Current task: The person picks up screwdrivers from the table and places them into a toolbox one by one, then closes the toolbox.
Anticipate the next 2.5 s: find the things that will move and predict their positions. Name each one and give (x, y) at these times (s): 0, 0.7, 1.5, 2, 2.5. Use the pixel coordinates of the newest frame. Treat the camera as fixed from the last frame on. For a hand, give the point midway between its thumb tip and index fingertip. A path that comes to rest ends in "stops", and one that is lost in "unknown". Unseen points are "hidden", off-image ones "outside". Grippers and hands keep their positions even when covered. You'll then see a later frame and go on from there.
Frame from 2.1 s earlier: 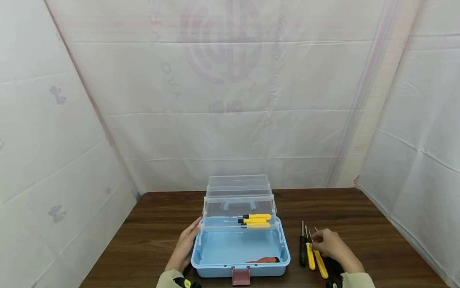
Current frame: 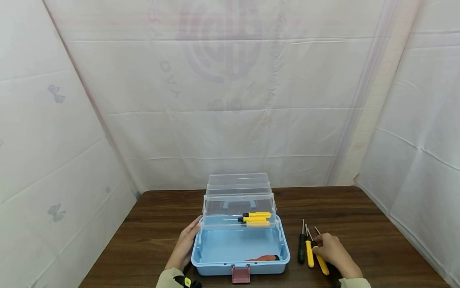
yellow-handled screwdriver: (318, 254) (317, 246) (307, 227) (297, 217) (286, 213)
right hand: (309, 249) (307, 240) (296, 221) (286, 214) (274, 209)

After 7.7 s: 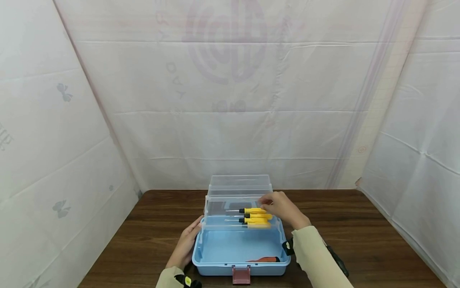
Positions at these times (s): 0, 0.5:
right hand: (255, 207) (272, 207)

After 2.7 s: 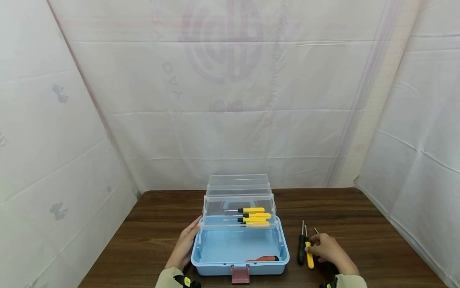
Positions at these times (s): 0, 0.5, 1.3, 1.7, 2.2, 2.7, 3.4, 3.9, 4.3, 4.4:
yellow-handled screwdriver: (309, 249) (311, 248) (312, 248) (312, 248) (313, 247) (313, 244) (309, 235) (304, 226) (300, 220) (299, 219)
right hand: (303, 247) (304, 248) (306, 249) (306, 249) (307, 248) (306, 244) (302, 235) (297, 226) (293, 221) (292, 220)

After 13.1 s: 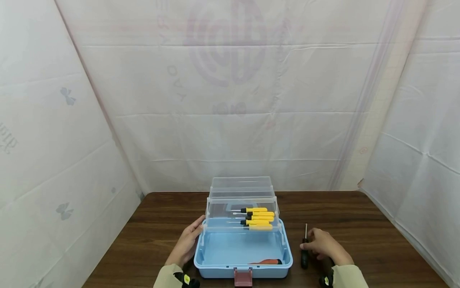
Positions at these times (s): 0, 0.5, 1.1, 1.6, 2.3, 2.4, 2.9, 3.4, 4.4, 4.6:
black-handled screwdriver: (305, 248) (305, 248) (307, 246) (307, 245) (306, 244) (306, 244) (306, 241) (305, 235) (298, 212) (297, 207)
right hand: (300, 243) (300, 246) (302, 246) (302, 246) (301, 247) (301, 247) (301, 243) (299, 236) (292, 213) (290, 209)

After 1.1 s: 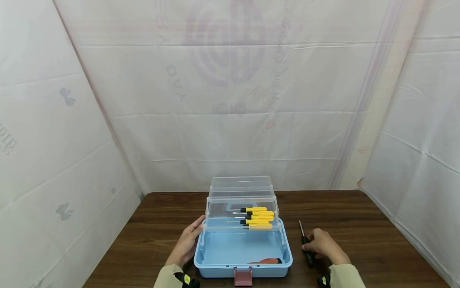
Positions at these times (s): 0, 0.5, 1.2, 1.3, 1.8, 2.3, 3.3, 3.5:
black-handled screwdriver: (307, 246) (306, 244) (306, 243) (306, 243) (306, 240) (304, 234) (298, 211) (296, 206)
right hand: (302, 245) (302, 246) (300, 246) (301, 246) (300, 243) (299, 235) (292, 213) (290, 208)

